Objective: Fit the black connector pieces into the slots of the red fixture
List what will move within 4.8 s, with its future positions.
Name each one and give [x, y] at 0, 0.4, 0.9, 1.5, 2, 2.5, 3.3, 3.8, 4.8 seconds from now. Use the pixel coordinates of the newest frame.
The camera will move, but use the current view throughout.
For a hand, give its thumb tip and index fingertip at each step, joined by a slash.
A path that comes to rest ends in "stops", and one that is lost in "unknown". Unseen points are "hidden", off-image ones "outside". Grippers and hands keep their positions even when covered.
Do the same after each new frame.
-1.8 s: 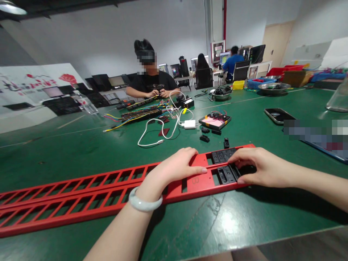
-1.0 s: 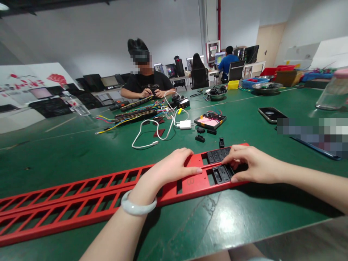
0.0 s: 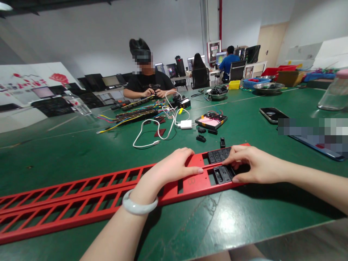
black connector piece: [201, 138] [201, 138] [201, 138] [201, 138] [199, 138] [201, 131] [240, 148] [239, 162] [237, 169]
right hand: [236, 183]/[223, 168] [236, 183]/[223, 168] [236, 182]/[223, 169] [228, 197]/[220, 177] [201, 140]/[202, 136] [198, 133]/[196, 132] [244, 159]/[232, 142] [245, 175]/[237, 155] [245, 180]/[232, 165]

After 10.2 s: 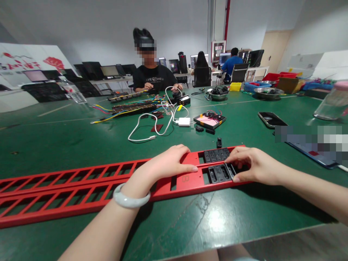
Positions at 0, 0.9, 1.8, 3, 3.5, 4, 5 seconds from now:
black connector piece: [219, 143] [219, 143] [219, 143] [219, 143] [219, 143] [219, 143] [239, 147]
right hand: [235, 183]/[224, 166] [233, 180]/[228, 166] [233, 175]/[227, 166] [234, 166]/[229, 168] [232, 165]/[229, 169] [230, 144]/[229, 139] [244, 160]/[236, 155]

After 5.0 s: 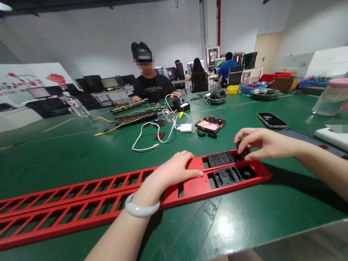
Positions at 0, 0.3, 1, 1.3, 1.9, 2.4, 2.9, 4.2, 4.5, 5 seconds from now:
black connector piece: [243, 149] [245, 163] [243, 169] [242, 170] stops
black connector piece: [212, 136] [212, 136] [212, 136] [212, 136] [212, 136] [212, 136] [212, 136] [212, 135] [235, 129] [240, 146]
right hand: [249, 161]/[241, 157] [252, 176]/[236, 160] [251, 184]/[242, 167] [250, 183]/[239, 167] [248, 185]/[241, 168] [249, 180]/[239, 168] [249, 182]/[244, 170] [211, 136]/[211, 135] [232, 128]/[224, 126] [242, 157]/[233, 143]

